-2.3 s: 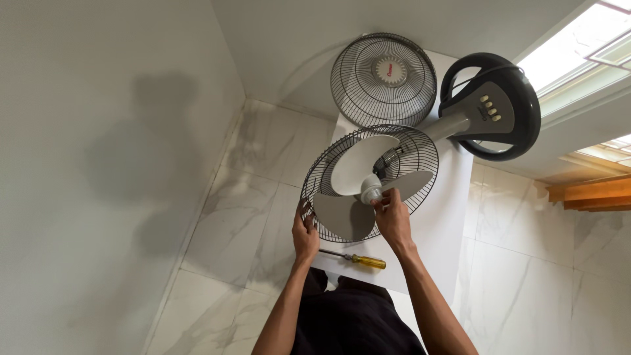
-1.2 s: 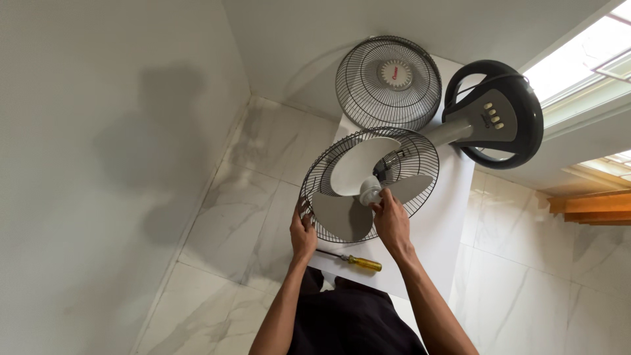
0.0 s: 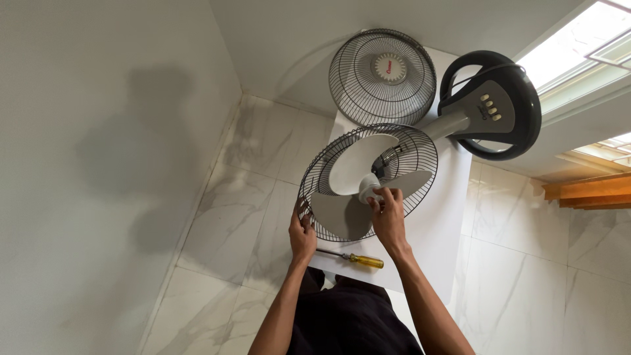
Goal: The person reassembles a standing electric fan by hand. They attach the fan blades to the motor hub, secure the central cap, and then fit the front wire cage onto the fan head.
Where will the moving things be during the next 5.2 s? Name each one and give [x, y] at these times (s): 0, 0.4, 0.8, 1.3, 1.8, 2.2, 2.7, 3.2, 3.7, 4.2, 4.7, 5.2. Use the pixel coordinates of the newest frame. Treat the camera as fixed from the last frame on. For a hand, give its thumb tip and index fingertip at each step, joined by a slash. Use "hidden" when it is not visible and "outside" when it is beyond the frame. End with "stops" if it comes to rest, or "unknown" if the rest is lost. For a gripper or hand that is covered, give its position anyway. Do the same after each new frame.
right hand: [370, 198]/[374, 190] [370, 200]/[380, 196] [370, 206]/[371, 192] [371, 200]/[384, 193] [371, 206]/[376, 192] [368, 210]/[368, 196] [373, 198]/[387, 194] [371, 203]/[378, 193] [370, 204]/[384, 191] [369, 202]/[379, 200] [370, 207]/[374, 193] [369, 208]/[368, 193]

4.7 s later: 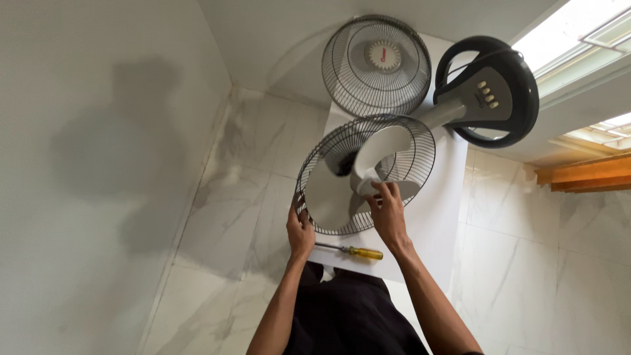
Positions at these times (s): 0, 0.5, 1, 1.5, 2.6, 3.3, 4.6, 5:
left hand: [302, 210]/[299, 197] [303, 210]/[297, 194] [314, 206]/[299, 195] [334, 177]/[328, 168] [319, 201]/[316, 196] stops

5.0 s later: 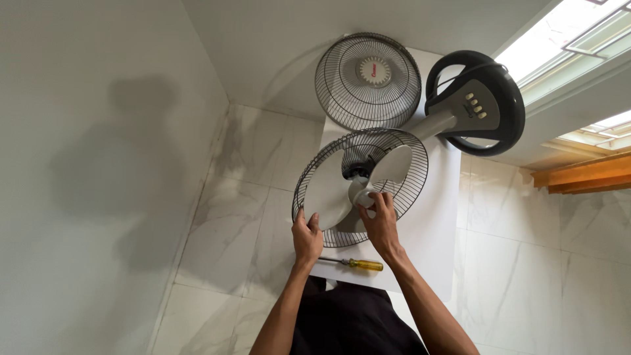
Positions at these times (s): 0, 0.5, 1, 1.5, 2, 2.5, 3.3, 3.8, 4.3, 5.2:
left hand: [316, 213]/[311, 207] [317, 210]/[314, 204] [317, 211]/[312, 202] [316, 213]/[312, 208] [314, 212]/[306, 203] [314, 211]/[301, 203] [315, 211]/[302, 204] [315, 210]/[304, 204] [314, 210]/[301, 202] [313, 209]/[298, 202]

